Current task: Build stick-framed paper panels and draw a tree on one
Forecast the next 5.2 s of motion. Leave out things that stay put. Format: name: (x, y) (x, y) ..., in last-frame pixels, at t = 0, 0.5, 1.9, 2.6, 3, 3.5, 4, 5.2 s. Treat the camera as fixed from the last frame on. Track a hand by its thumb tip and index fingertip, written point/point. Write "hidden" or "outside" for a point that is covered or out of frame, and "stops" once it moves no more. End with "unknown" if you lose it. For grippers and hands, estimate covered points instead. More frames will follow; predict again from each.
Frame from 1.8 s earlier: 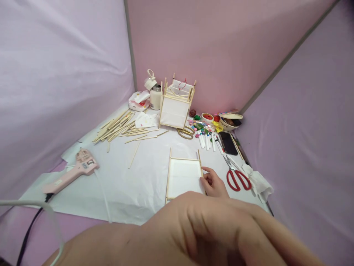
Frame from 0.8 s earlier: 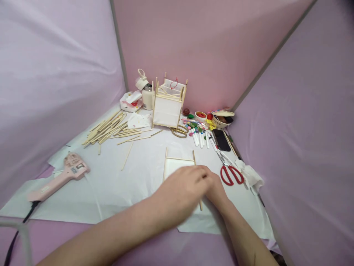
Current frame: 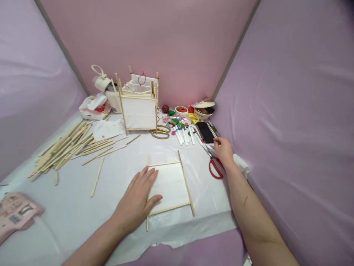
white marker pen: (192, 136) (192, 136) (192, 136) (192, 136) (189, 134) (209, 134) (191, 166) (190, 160)
right hand: (215, 141)/(213, 140) (220, 140)/(218, 140) (214, 145)/(210, 143) (204, 142)/(202, 139) (191, 139)/(192, 135) (199, 148)/(199, 137) (187, 171)/(183, 167) (184, 167)/(180, 164)

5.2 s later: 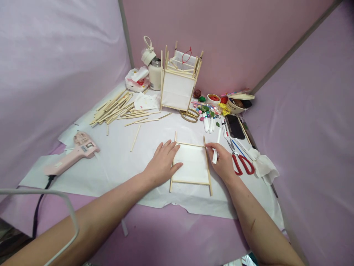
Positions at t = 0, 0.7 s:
right hand: (210, 149)/(206, 146) (214, 148)/(212, 139)

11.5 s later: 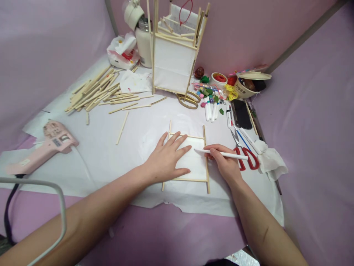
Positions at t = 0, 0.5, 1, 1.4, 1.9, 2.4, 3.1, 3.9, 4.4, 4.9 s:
white marker pen: (221, 154) (221, 153) (221, 153) (221, 153) (221, 153) (222, 154) (247, 159) (246, 159) stops
right hand: (210, 148)/(204, 149) (209, 148)/(204, 149) (209, 148)/(204, 149) (209, 148)/(204, 148) (209, 148)/(205, 148) (211, 149)/(205, 149) (236, 148)/(229, 152) (236, 148)/(228, 152) (234, 148)/(225, 152) (232, 148)/(224, 152)

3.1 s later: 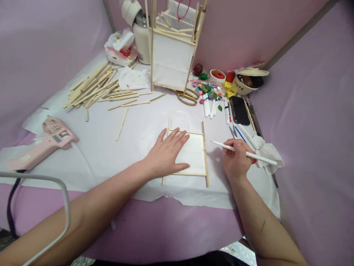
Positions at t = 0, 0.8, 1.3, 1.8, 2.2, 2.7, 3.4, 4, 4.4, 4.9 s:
white marker pen: (244, 152) (243, 152) (241, 152) (241, 152) (240, 152) (240, 152) (219, 156) (219, 162) (219, 171) (211, 168)
right hand: (234, 142)/(227, 146) (233, 142)/(226, 147) (231, 143)/(224, 147) (230, 143)/(223, 146) (229, 142)/(222, 146) (229, 142)/(221, 147) (204, 151)/(200, 150) (202, 157)/(202, 157) (205, 165)/(202, 166) (200, 164)/(200, 166)

